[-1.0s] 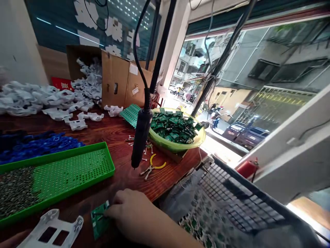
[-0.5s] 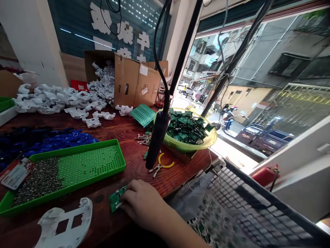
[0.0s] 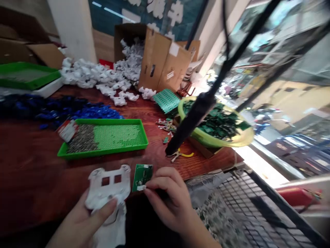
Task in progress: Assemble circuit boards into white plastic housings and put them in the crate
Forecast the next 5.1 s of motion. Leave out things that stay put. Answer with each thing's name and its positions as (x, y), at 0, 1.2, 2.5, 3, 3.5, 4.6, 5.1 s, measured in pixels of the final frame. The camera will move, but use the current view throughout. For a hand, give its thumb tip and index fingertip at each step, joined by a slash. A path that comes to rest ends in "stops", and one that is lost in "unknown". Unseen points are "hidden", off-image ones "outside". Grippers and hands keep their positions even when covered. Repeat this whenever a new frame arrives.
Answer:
white plastic housing: hidden (113, 217) (107, 228) (52, 206) (53, 197) (89, 207) (91, 209)
green main circuit board: (142, 178) (114, 194) (110, 201) (58, 180) (58, 175) (90, 183) (91, 184)
right hand: (148, 190)/(146, 186) (121, 204)/(118, 204) (115, 203)/(124, 201) (107, 118)/(109, 120) unknown

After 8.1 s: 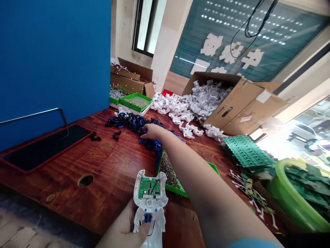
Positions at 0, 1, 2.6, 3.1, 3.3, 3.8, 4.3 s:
green main circuit board: hidden (209, 235) (203, 223) stops
small circuit board with cable: hidden hidden hidden (252, 214) (263, 237) outside outside
right hand: (143, 135)/(144, 131) outside (263, 217)/(260, 213) (248, 216)/(246, 207) (281, 230)/(287, 217) outside outside

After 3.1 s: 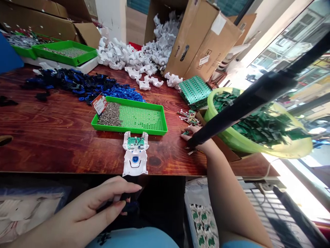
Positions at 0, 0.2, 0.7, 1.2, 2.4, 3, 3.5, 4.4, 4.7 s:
black and blue plastic bracket: (118, 198) (124, 189) (142, 204) (127, 197) (121, 187) (119, 189) (119, 184) (117, 194) (120, 188)
small circuit board with cable: (187, 132) (184, 141) (170, 197) (152, 199) (145, 196) (145, 198) (143, 199) (142, 201) (140, 196)
left hand: (121, 203)/(136, 192) (115, 201)/(127, 199) (141, 209)/(162, 199) (130, 206)/(147, 196) (127, 197)/(145, 186) (129, 196)/(143, 188) (126, 192)/(144, 184) (117, 203)/(142, 195) (124, 196)/(144, 190)
right hand: (183, 135)/(184, 130) (195, 133)/(203, 125) (160, 212)/(182, 188) (145, 213)/(159, 186) (147, 201)/(150, 189) (147, 202)/(148, 196) (145, 202)/(145, 203) (148, 209)/(145, 197) (150, 203)/(143, 198)

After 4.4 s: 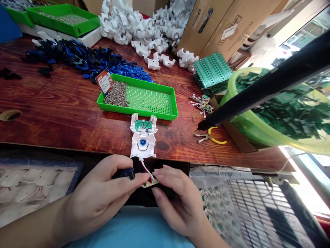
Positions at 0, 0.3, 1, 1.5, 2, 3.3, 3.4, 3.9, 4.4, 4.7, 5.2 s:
black and blue plastic bracket: (125, 174) (128, 168) (144, 178) (145, 182) (144, 184) (140, 194) (139, 196) (137, 191) (143, 193) (136, 193) (136, 195)
small circuit board with cable: (150, 183) (148, 177) (158, 173) (150, 185) (151, 185) (144, 200) (142, 202) (142, 195) (146, 197) (139, 199) (137, 203)
left hand: (125, 181)/(151, 177) (132, 176)/(153, 172) (138, 178)/(146, 151) (143, 187)/(149, 182) (143, 188)/(150, 185) (120, 194)/(140, 192) (118, 194)/(139, 192) (122, 203)/(136, 192) (123, 206)/(138, 199) (122, 207)/(132, 200) (121, 195)/(135, 194)
right hand: (156, 190)/(154, 180) (158, 185)/(151, 180) (165, 180)/(158, 170) (166, 185)/(151, 186) (164, 183)/(151, 184) (149, 200)/(155, 188) (148, 201)/(152, 193) (150, 195)/(147, 196) (151, 193)/(150, 197) (148, 196)/(156, 192) (149, 200)/(144, 192)

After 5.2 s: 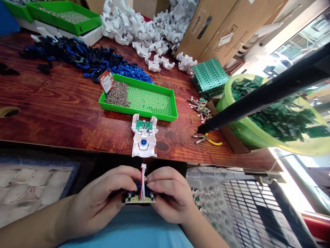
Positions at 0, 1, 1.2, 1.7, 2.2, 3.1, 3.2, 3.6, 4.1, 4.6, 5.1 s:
white plastic housing: (144, 136) (144, 136) (144, 136) (144, 136) (144, 136) (144, 136) (144, 136) (143, 139) (139, 145) (138, 144) (141, 149)
green main circuit board: (144, 126) (144, 126) (144, 126) (144, 126) (144, 126) (144, 126) (144, 126) (145, 127) (138, 132) (138, 130) (142, 135)
black and blue plastic bracket: (139, 193) (142, 192) (142, 193) (144, 188) (142, 185) (155, 127) (149, 136) (145, 147) (140, 155) (137, 157) (138, 162)
small circuit board with cable: (140, 200) (142, 199) (141, 200) (145, 194) (146, 183) (153, 126) (148, 134) (144, 142) (138, 150) (137, 151) (138, 157)
left hand: (123, 193)/(138, 191) (129, 192)/(145, 187) (128, 192)/(145, 186) (127, 192)/(144, 185) (134, 185)/(146, 179) (128, 152)/(130, 141) (131, 153)/(134, 139) (142, 152)/(142, 139) (145, 162)/(137, 144) (143, 167)/(135, 144) (143, 156)/(144, 143)
right hand: (151, 197)/(147, 190) (153, 202)/(150, 190) (153, 199)/(153, 188) (152, 192)/(151, 199) (149, 186)/(151, 178) (156, 134)/(157, 121) (151, 141)/(150, 128) (149, 150)/(145, 140) (149, 159)/(145, 153) (145, 158)/(141, 158) (143, 167)/(140, 155)

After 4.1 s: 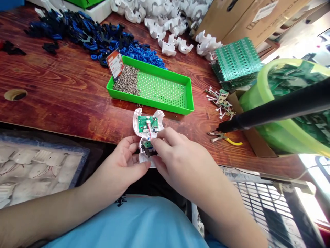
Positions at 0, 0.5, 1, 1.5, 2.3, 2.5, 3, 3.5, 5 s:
white plastic housing: (148, 138) (148, 138) (151, 144) (154, 145) (157, 150) (154, 147) (152, 145) (147, 134) (148, 134)
green main circuit board: (148, 124) (148, 123) (152, 128) (155, 126) (161, 134) (159, 130) (158, 128) (149, 119) (148, 118)
black and blue plastic bracket: (150, 150) (146, 152) (148, 158) (152, 161) (153, 163) (149, 160) (149, 153) (147, 141) (146, 139)
small circuit board with cable: (147, 144) (146, 146) (148, 153) (152, 154) (153, 160) (149, 156) (150, 146) (147, 135) (146, 135)
black electric screwdriver: hidden hidden hidden hidden hidden hidden (318, 70) (251, 30) (169, 11)
left hand: (155, 159)/(146, 137) (153, 164)/(145, 138) (154, 152)/(154, 138) (153, 157)/(155, 142) (149, 162)/(157, 144) (152, 157)/(157, 139) (155, 146)/(159, 140) (157, 133)/(158, 132) (155, 131)/(157, 131)
right hand: (159, 155)/(155, 148) (156, 155)/(151, 154) (154, 165)/(150, 150) (170, 160)/(168, 151) (160, 162)/(164, 161) (159, 159)/(163, 158) (297, 89)/(323, 74) (246, 46)/(261, 36) unknown

